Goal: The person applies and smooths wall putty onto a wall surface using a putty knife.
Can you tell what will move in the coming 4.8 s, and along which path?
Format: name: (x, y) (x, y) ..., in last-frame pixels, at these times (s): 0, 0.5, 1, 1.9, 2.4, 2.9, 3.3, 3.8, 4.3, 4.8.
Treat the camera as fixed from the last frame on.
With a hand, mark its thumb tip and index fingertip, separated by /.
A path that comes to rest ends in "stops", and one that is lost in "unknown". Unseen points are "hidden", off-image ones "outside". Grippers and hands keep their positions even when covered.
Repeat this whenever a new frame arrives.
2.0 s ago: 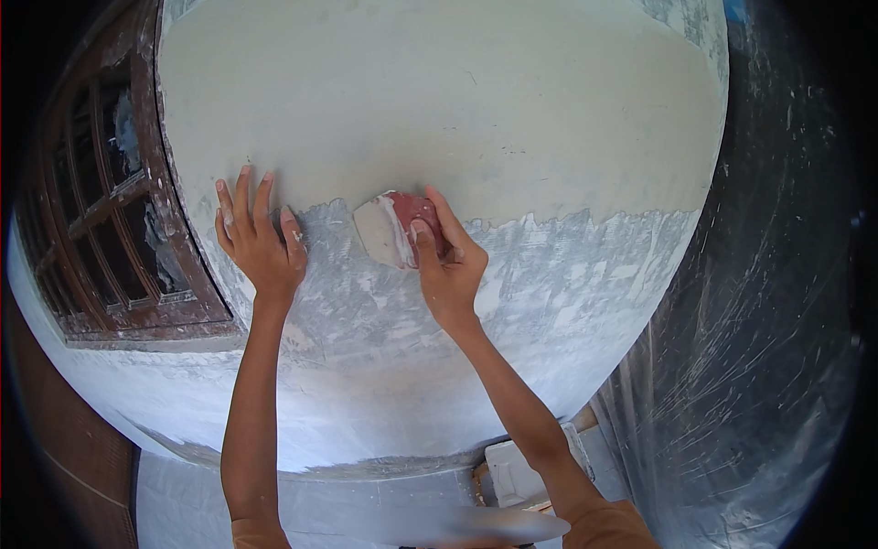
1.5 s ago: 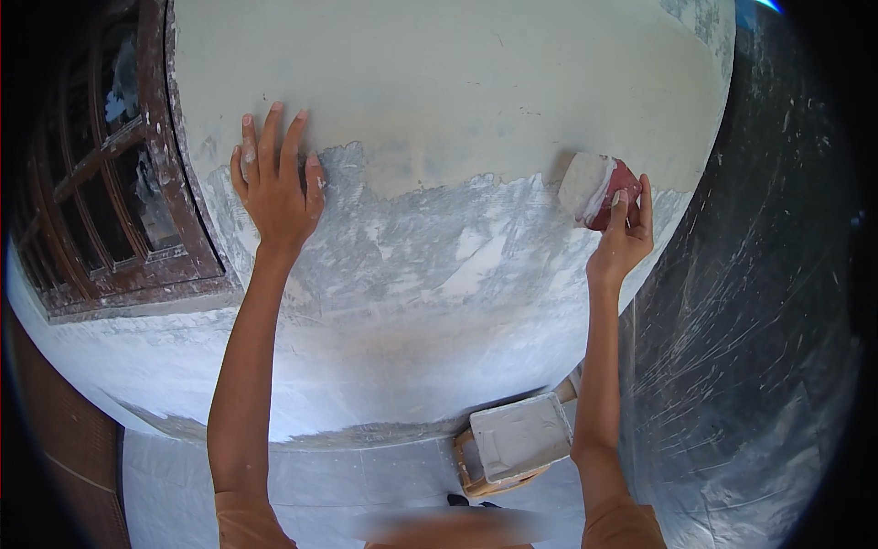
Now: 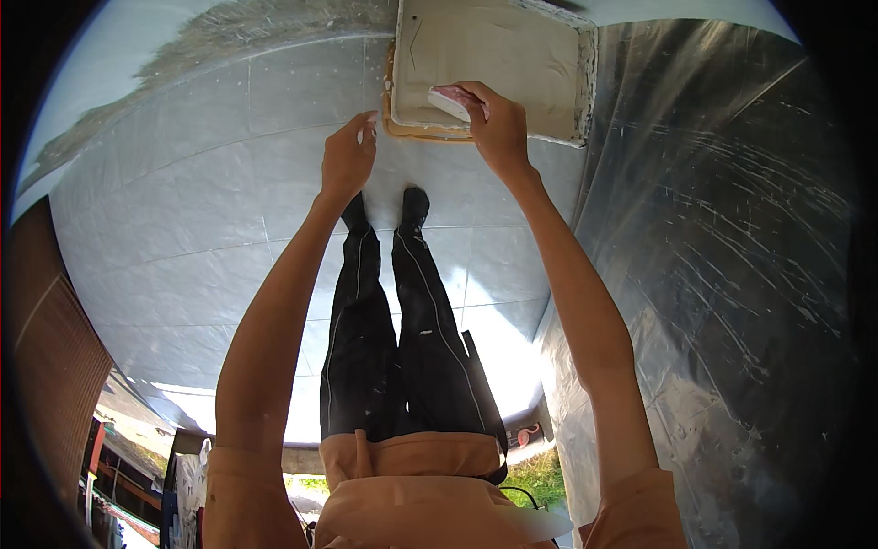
red putty knife: (456, 100) (415, 108) (421, 111) hidden hidden hidden hidden hidden hidden hidden
left hand: (369, 128)/(372, 111) (391, 121)/(390, 116) (394, 124)/(389, 119) outside unknown
right hand: (468, 97)/(457, 88) (430, 107)/(418, 101) (436, 107)/(423, 96) unknown

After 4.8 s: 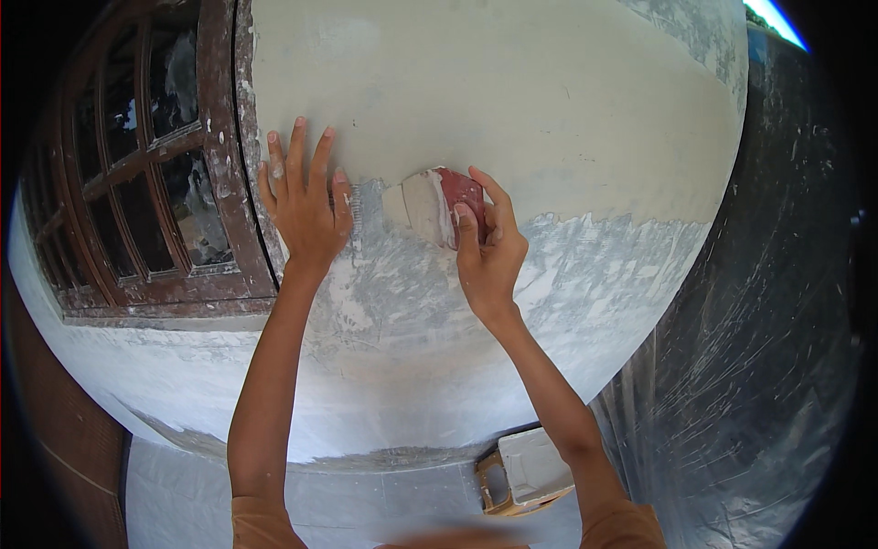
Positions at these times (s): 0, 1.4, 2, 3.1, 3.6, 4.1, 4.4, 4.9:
red putty knife: (444, 207) (472, 218) (511, 230) (450, 180) (524, 209) (440, 232) (512, 233) (487, 217)
right hand: (467, 210)/(477, 175) (497, 219)/(514, 186) (518, 228)/(536, 198) (477, 177)/(495, 143) (535, 211)/(555, 183) (468, 233)/(482, 199) (523, 236)/(540, 208) (511, 219)/(530, 188)

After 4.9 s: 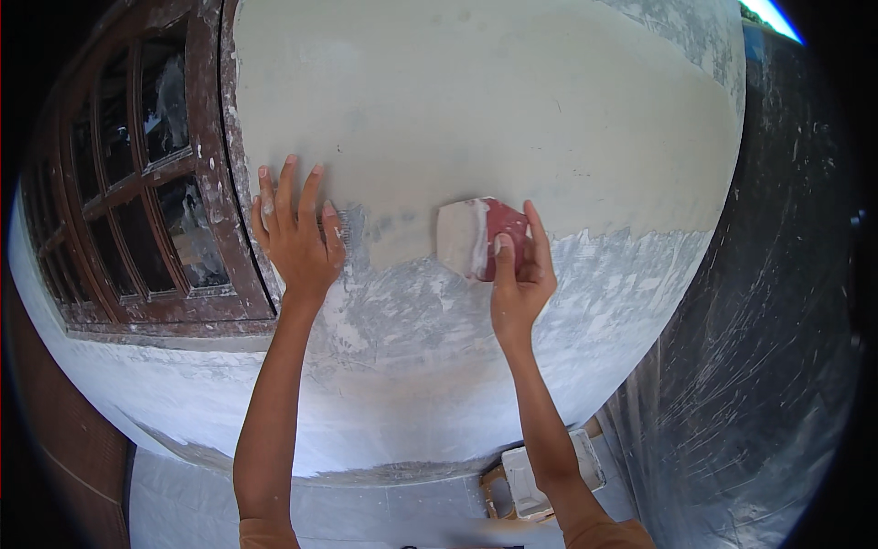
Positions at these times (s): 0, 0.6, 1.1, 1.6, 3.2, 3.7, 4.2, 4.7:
red putty knife: (481, 239) (413, 217) (477, 204) (527, 228) (424, 235) (434, 222) (429, 208) (477, 195)
right hand: (506, 240)/(525, 207) (452, 214)/(469, 178) (496, 201)/(515, 168) (532, 226)/(550, 198) (473, 234)/(492, 202) (465, 224)/(480, 193) (466, 208)/(485, 175) (506, 195)/(525, 166)

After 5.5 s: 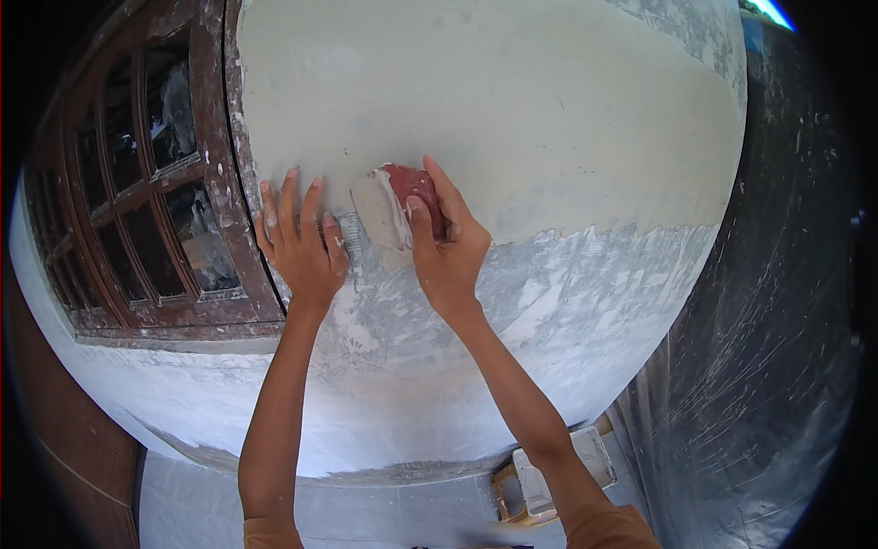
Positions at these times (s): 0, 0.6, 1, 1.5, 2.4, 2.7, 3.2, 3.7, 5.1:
red putty knife: (395, 206) (459, 190) (540, 206) (559, 222) (460, 244) (561, 257) (585, 323) (601, 417) (534, 508)
right hand: (431, 198)/(447, 160) (467, 184)/(486, 148) (551, 204)/(574, 179) (567, 223)/(593, 200) (484, 241)/(499, 212) (580, 258)/(598, 234) (605, 321)/(620, 292) (611, 413)/(613, 400) (539, 506)/(533, 504)

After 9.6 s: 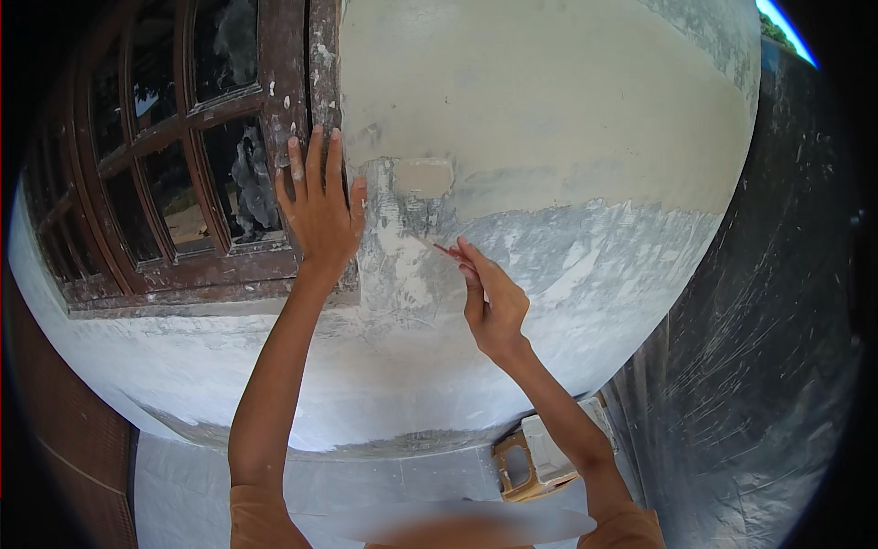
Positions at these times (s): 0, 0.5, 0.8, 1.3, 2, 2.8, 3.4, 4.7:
red putty knife: (442, 248) (525, 171) (474, 165) (515, 164) (525, 207) (548, 176) (434, 211) (442, 191)
right hand: (461, 272)/(453, 243) (544, 173)/(564, 145) (500, 170)/(516, 135) (524, 168)/(547, 136) (535, 212)/(555, 184) (559, 181)/(582, 156) (470, 210)/(488, 176) (479, 194)/(499, 162)

